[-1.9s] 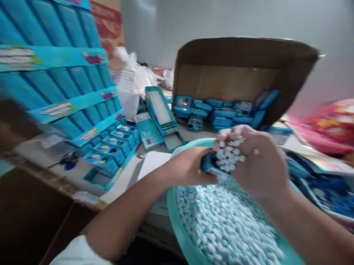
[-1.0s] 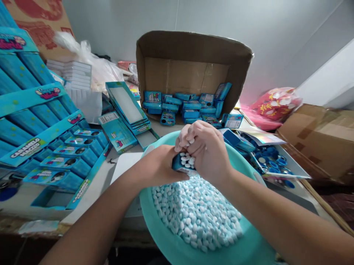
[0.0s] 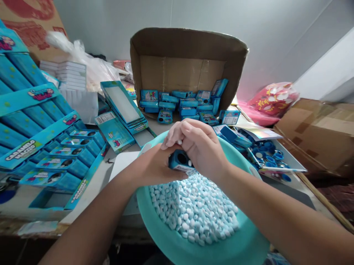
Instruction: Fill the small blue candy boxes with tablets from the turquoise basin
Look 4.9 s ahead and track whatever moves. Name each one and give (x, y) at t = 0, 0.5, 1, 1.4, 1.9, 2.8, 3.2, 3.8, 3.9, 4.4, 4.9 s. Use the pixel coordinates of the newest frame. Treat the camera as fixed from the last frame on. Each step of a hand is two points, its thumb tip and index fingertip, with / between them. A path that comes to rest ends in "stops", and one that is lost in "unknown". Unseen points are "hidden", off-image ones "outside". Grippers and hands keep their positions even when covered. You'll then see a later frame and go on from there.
small blue candy box: (181, 161) (179, 152) (177, 153) (177, 162) (160, 128) (170, 136) (172, 136) (172, 136) (169, 133) (174, 137) (176, 140)
left hand: (187, 175)/(190, 152) (185, 162)/(188, 139) (184, 163)/(181, 146) (185, 173)/(185, 158) (169, 130)/(157, 120) (179, 145)/(171, 127) (179, 147)/(174, 130) (178, 145)/(174, 131) (177, 141)/(171, 126) (176, 146)/(175, 131) (176, 149)/(175, 130)
right hand: (183, 121)/(177, 144) (196, 110)/(172, 135) (193, 124)/(156, 130) (216, 119)/(162, 127) (157, 154)/(165, 170) (200, 229)/(191, 207) (193, 182)/(202, 177) (167, 160)/(165, 164) (184, 150)/(182, 153) (155, 169)/(152, 163) (175, 164)/(164, 182)

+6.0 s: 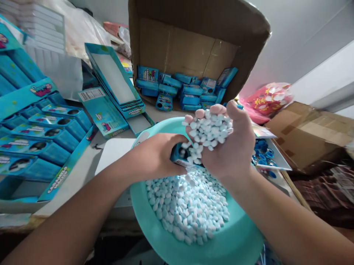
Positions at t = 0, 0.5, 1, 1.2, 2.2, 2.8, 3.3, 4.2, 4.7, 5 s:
small blue candy box: (181, 155) (184, 165) (182, 157) (187, 161) (182, 144) (175, 134) (175, 142) (177, 140) (122, 95) (107, 142)
handful of pale blue tablets: (208, 132) (203, 140) (202, 145) (202, 154) (204, 135) (178, 127) hidden hidden hidden hidden
left hand: (185, 169)/(191, 150) (190, 174)/(195, 152) (189, 171)/(203, 152) (190, 175)/(202, 153) (189, 155)/(191, 135) (183, 144)/(185, 125) (186, 150)/(194, 134) (188, 149)/(193, 127) (142, 103)/(105, 46) (120, 139)/(106, 108)
right hand: (225, 99)/(212, 112) (220, 98)/(213, 119) (236, 91)/(213, 124) (236, 95)/(212, 129) (247, 116)/(196, 129) (194, 129)/(185, 133) (185, 138)/(179, 137) (188, 139)/(182, 150) (171, 140)/(169, 136) (162, 185)/(155, 166)

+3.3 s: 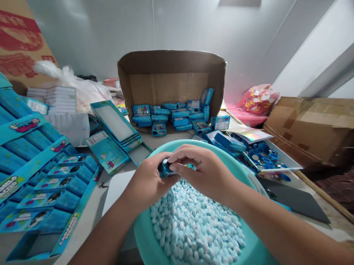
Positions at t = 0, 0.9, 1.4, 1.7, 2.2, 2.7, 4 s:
small blue candy box: (167, 169) (168, 166) (115, 148) (111, 181) (111, 188) (111, 188) (120, 169)
left hand: (179, 173)/(183, 157) (180, 172)/(181, 151) (131, 147)/(102, 120) (121, 175)/(108, 152) (68, 162)/(83, 157) (21, 169)/(62, 157) (129, 175)/(143, 169)
right hand: (173, 164)/(167, 165) (175, 165)/(172, 176) (165, 166)/(163, 163) (168, 214)/(157, 194) (171, 196)/(164, 196) (172, 197)/(168, 196) (177, 193)/(171, 193)

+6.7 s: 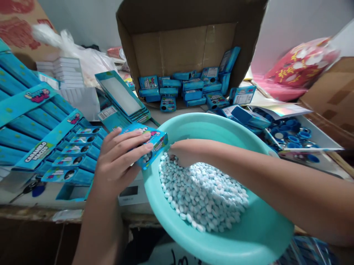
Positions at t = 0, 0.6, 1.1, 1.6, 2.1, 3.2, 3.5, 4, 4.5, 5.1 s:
small blue candy box: (145, 144) (143, 147) (136, 141) (130, 136) (141, 142) (135, 151) stops
left hand: (143, 158)/(154, 146) (153, 161)/(154, 143) unknown
right hand: (184, 164)/(175, 163) (183, 163)/(177, 163) (183, 163)/(175, 165) (185, 163)/(174, 162) (184, 163)/(176, 161) (182, 160)/(179, 164) (183, 162)/(180, 164) (180, 152)/(174, 155) (178, 163)/(172, 160) (186, 161)/(182, 163)

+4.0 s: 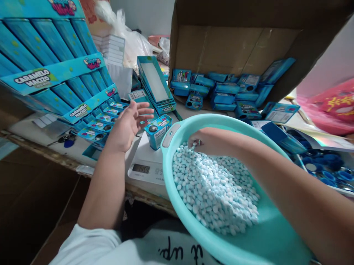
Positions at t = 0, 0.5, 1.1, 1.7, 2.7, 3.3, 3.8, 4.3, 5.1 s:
left hand: (134, 98)/(149, 106) (148, 105)/(156, 109) (139, 100)/(148, 107) (135, 99)/(145, 109) (138, 103)/(145, 108) (139, 105)/(143, 108) (144, 108)/(148, 110) (141, 110)/(146, 114) (137, 105)/(146, 110)
right hand: (198, 148)/(190, 150) (193, 158)/(187, 154) (201, 158)/(197, 158) (152, 128)/(150, 127) (193, 178)/(189, 174) (191, 145)/(192, 153) (156, 126)/(156, 130) (153, 128)/(152, 128) (143, 128)/(141, 122)

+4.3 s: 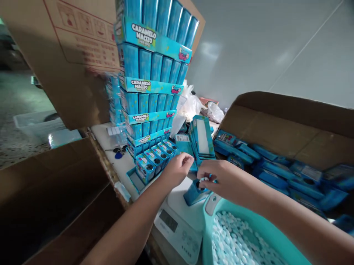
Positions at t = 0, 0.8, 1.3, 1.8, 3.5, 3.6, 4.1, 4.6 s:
left hand: (193, 159)/(194, 163) (194, 156)/(196, 160) (195, 158)/(197, 161) (196, 159)/(196, 161) outside outside outside (221, 195)/(220, 194)
right hand: (202, 183)/(201, 183) (195, 181)/(195, 174) outside/(214, 247) outside unknown

